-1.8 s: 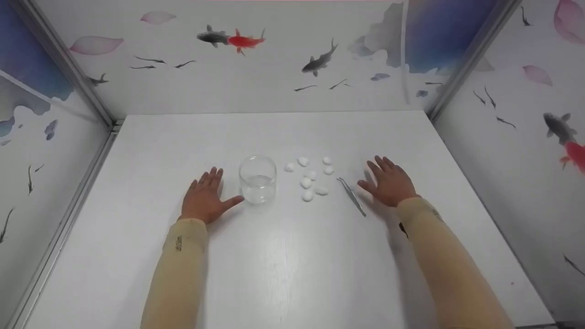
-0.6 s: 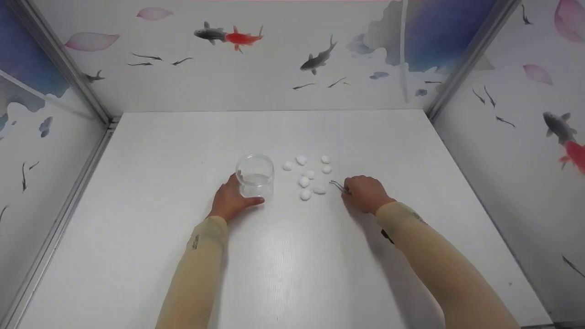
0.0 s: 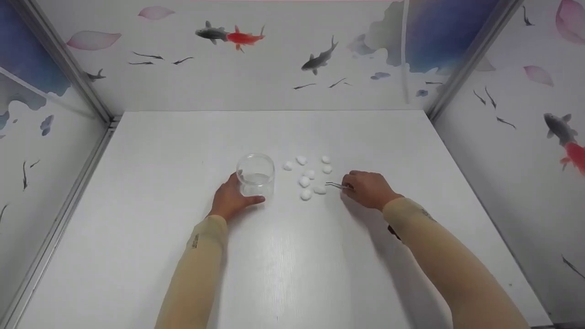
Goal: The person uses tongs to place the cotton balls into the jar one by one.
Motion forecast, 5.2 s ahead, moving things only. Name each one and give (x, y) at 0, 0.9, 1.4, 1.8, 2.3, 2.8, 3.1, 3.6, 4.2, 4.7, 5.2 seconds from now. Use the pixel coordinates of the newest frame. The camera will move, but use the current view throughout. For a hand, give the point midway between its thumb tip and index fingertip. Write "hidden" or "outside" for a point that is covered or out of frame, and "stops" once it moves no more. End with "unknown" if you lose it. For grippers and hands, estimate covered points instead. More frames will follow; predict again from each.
metal tweezers: (342, 186) (336, 189) (334, 190) (334, 190) (336, 189) (336, 183) (322, 172) (284, 163) (284, 168) (329, 168) (345, 175)
white cotton ball: (319, 189) (319, 189) (320, 191) (320, 191) (320, 190) (320, 183) (306, 171) (267, 164) (256, 178) (248, 190) (248, 190)
right hand: (348, 191) (341, 194) (340, 194) (339, 194) (342, 192) (342, 185) (329, 175) (292, 166) (293, 171) (336, 172) (350, 178)

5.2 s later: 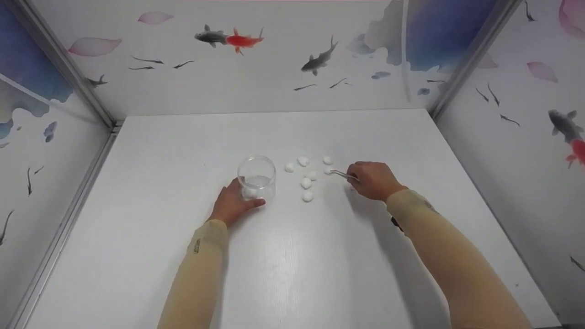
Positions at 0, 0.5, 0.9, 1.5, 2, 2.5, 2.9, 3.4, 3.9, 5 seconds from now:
metal tweezers: (346, 175) (348, 176) (350, 172) (343, 172) (342, 172) (346, 173) (338, 172) (310, 165) (283, 171) (340, 171)
white cotton ball: (328, 171) (328, 171) (328, 171) (328, 170) (329, 170) (331, 173) (322, 171) (294, 163) (267, 170) (257, 195)
right hand: (352, 179) (355, 182) (356, 178) (349, 176) (348, 175) (352, 176) (344, 176) (317, 168) (291, 173) (346, 175)

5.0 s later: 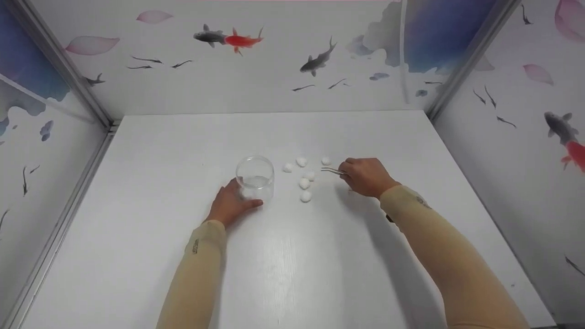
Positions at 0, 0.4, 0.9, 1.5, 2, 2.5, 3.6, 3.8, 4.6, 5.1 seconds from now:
metal tweezers: (338, 172) (343, 175) (342, 174) (344, 163) (338, 163) (338, 164) (311, 161) (293, 164) (282, 173) (307, 162)
white cotton ball: (325, 161) (325, 161) (325, 161) (325, 161) (325, 160) (326, 160) (296, 156) (278, 160) (267, 191) (267, 191)
right hand: (345, 176) (348, 179) (348, 178) (350, 167) (345, 166) (344, 167) (317, 165) (301, 167) (290, 176) (315, 167)

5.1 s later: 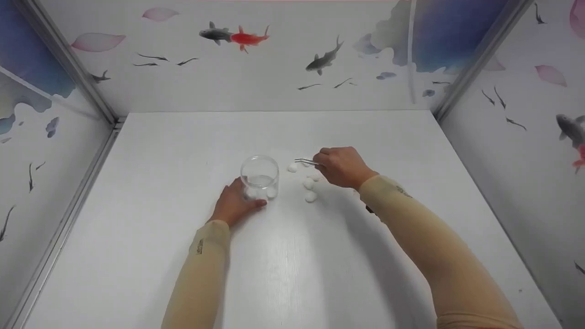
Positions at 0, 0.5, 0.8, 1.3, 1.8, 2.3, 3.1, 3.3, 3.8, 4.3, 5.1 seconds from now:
metal tweezers: (313, 162) (333, 171) (331, 173) (328, 177) (328, 176) (337, 172) (312, 160) (299, 159) (284, 170) (287, 170) (320, 171)
white cotton ball: (314, 176) (314, 176) (314, 176) (315, 176) (316, 176) (322, 172) (296, 159) (284, 157) (268, 169) (250, 180) (250, 180)
right hand: (320, 167) (339, 174) (338, 177) (334, 181) (335, 179) (343, 175) (320, 164) (308, 163) (292, 173) (296, 173) (328, 175)

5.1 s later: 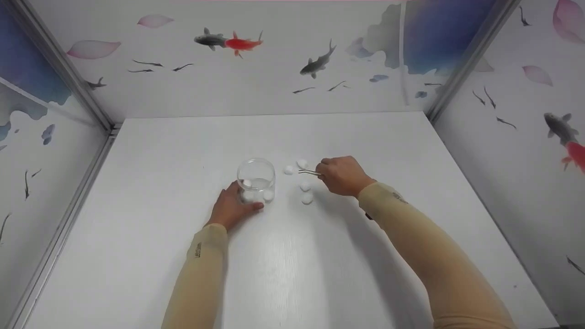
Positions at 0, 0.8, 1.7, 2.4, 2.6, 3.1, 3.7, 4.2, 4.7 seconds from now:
metal tweezers: (315, 173) (326, 182) (321, 185) (321, 186) (323, 184) (328, 179) (324, 174) (303, 161) (284, 166)
white cotton ball: (305, 186) (305, 186) (305, 186) (305, 186) (307, 184) (312, 179) (308, 171) (286, 159) (265, 165)
right hand: (324, 176) (333, 185) (328, 189) (328, 189) (330, 187) (335, 182) (331, 177) (311, 165) (292, 169)

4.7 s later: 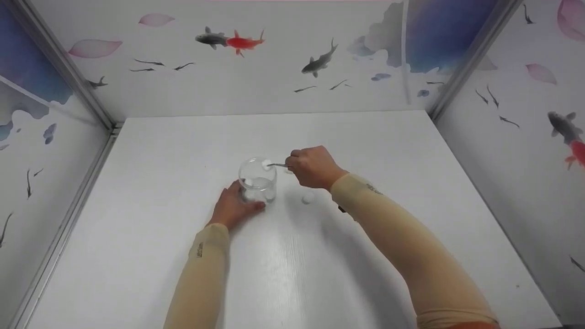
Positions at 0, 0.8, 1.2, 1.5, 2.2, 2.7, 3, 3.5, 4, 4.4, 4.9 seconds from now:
metal tweezers: (286, 165) (290, 164) (309, 170) (325, 181) (334, 186) (331, 191) (326, 195) (324, 196) (326, 194) (328, 188) (320, 178)
white cotton ball: (307, 197) (307, 197) (307, 197) (307, 197) (307, 197) (307, 197) (307, 197) (308, 198) (309, 196) (311, 190) (304, 178)
right hand: (294, 169) (299, 168) (319, 175) (331, 184) (341, 189) (337, 194) (333, 198) (332, 198) (332, 196) (335, 190) (328, 181)

